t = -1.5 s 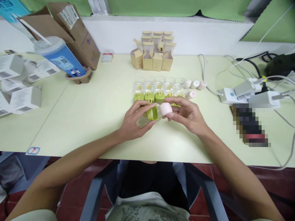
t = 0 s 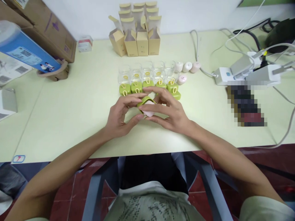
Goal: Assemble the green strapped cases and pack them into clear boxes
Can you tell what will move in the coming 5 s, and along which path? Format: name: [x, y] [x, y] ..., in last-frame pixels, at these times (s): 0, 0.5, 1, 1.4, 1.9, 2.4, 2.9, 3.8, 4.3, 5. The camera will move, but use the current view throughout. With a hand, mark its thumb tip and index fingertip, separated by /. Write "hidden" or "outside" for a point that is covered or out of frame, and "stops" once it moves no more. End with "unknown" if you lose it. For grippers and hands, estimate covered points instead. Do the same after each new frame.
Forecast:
green strapped case: [146, 102] [146, 107] [147, 109] [147, 106] [148, 101] [159, 93] [153, 95] [151, 97] stops
pink earbud case: [148, 110] [147, 115] [147, 115] [147, 113] [157, 102] [165, 93] hidden hidden hidden [150, 102]
left hand: [144, 119]/[142, 103] [144, 116]/[147, 104] [142, 118]/[147, 109] [143, 118]/[148, 104] [121, 96]/[130, 98] [113, 91]/[119, 91] [120, 94]/[122, 94] [129, 102]/[129, 99] [132, 104]/[129, 99] [123, 90]/[120, 90]
right hand: [147, 119]/[138, 111] [146, 118]/[139, 115] [146, 119]/[138, 116] [143, 119]/[139, 111] [148, 110]/[147, 97] [155, 102]/[157, 81] [153, 101]/[149, 91] [149, 100]/[147, 94] [148, 98]/[148, 95] [151, 94]/[151, 90]

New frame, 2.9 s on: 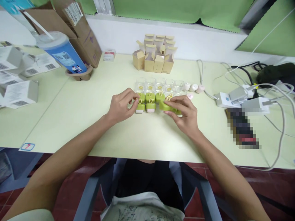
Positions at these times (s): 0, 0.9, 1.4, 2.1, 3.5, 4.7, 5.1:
green strapped case: hidden hidden hidden [172, 107] [168, 132] [155, 112] [154, 114]
pink earbud case: [189, 96] [189, 96] [189, 96] [189, 96] [189, 96] [164, 113] [163, 114]
left hand: [137, 99]/[139, 100] [143, 107]/[142, 105] [145, 110]/[142, 105] [138, 97]/[135, 96] [164, 145]/[172, 143] [158, 120]/[162, 102] [158, 121]/[162, 105]
right hand: [165, 110]/[164, 102] [159, 109]/[159, 103] [160, 107]/[160, 104] [164, 104]/[164, 100] [195, 98]/[192, 90] [165, 118]/[164, 108] [165, 118]/[164, 109]

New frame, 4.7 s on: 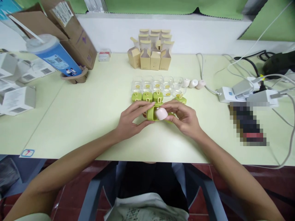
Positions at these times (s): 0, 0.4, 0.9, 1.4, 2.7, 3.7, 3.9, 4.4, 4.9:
green strapped case: [152, 114] [151, 115] [151, 119] [157, 112] [160, 115] [154, 112] [158, 113] [160, 114] [176, 104]
pink earbud case: [161, 114] [161, 115] [159, 119] [162, 118] [162, 120] [161, 111] [165, 113] [166, 114] [181, 109]
left hand: [155, 121]/[158, 103] [156, 123]/[158, 106] [156, 126]/[158, 111] [154, 121]/[156, 107] [152, 120]/[160, 109] [153, 118]/[156, 104] [153, 115]/[155, 109] [152, 113]/[152, 113] [143, 106]/[145, 105]
right hand: [163, 119]/[161, 108] [162, 119]/[160, 110] [159, 125]/[161, 114] [157, 129]/[151, 115] [155, 127]/[154, 114] [158, 123]/[154, 104] [157, 125]/[158, 107] [171, 111]/[157, 107] [167, 118]/[173, 96]

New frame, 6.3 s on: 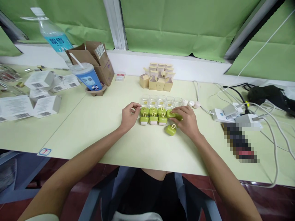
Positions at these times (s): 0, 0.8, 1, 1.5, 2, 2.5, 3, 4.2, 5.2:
white earbud case: [185, 103] [185, 103] [185, 103] [185, 103] [185, 103] [185, 103] [185, 103] hidden [194, 90]
left hand: [139, 107]/[141, 107] [140, 109]/[142, 108] [140, 109]/[142, 108] [140, 108]/[141, 108] [140, 108]/[141, 108] [139, 108]/[138, 101] [142, 107]/[141, 101] [143, 105]/[141, 100] [165, 134]/[178, 137]
right hand: [170, 116]/[170, 113] [170, 116]/[169, 111] [172, 116]/[171, 109] [173, 111]/[170, 110] [178, 106]/[172, 103] [165, 100]/[158, 95] [166, 100]/[159, 100] [167, 100]/[160, 101] [192, 94]/[190, 88]

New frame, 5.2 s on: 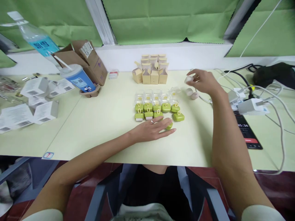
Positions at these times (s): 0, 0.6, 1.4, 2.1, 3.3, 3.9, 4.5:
green strapped case: [168, 125] hidden hidden [163, 135] [160, 136] [153, 113] [153, 119]
white earbud case: [189, 79] [188, 82] [187, 84] [179, 90] [179, 90] [178, 96] [159, 117]
left hand: [161, 129]/[174, 130] [164, 138]/[168, 138] [162, 134]/[166, 134] [163, 133]/[166, 133] [158, 131]/[161, 135] [157, 121]/[153, 103] [159, 122]/[157, 110]
right hand: [188, 83]/[185, 78] [182, 80]/[180, 82] [179, 88]/[179, 89] [175, 96]/[173, 96] [173, 96]/[174, 95] [171, 102]/[175, 88] [160, 121]/[158, 112]

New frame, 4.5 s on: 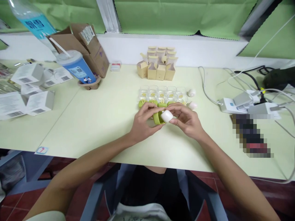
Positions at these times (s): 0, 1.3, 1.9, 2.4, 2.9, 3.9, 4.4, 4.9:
green strapped case: [159, 118] [158, 117] [158, 118] [162, 115] [168, 114] [165, 117] [166, 112] [169, 111]
white earbud case: [167, 116] [166, 116] [166, 117] [167, 120] [169, 120] [167, 119] [171, 113] [176, 113]
left hand: [166, 122]/[166, 108] [167, 122]/[168, 104] [167, 125]/[166, 104] [165, 126]/[165, 106] [165, 119]/[168, 109] [166, 115]/[166, 109] [163, 113]/[164, 104] [165, 116]/[162, 114]
right hand: [169, 121]/[167, 110] [168, 120]/[165, 112] [165, 125]/[166, 113] [165, 128]/[160, 116] [164, 125]/[164, 119] [161, 123]/[161, 117] [168, 117]/[164, 106] [166, 116]/[165, 106]

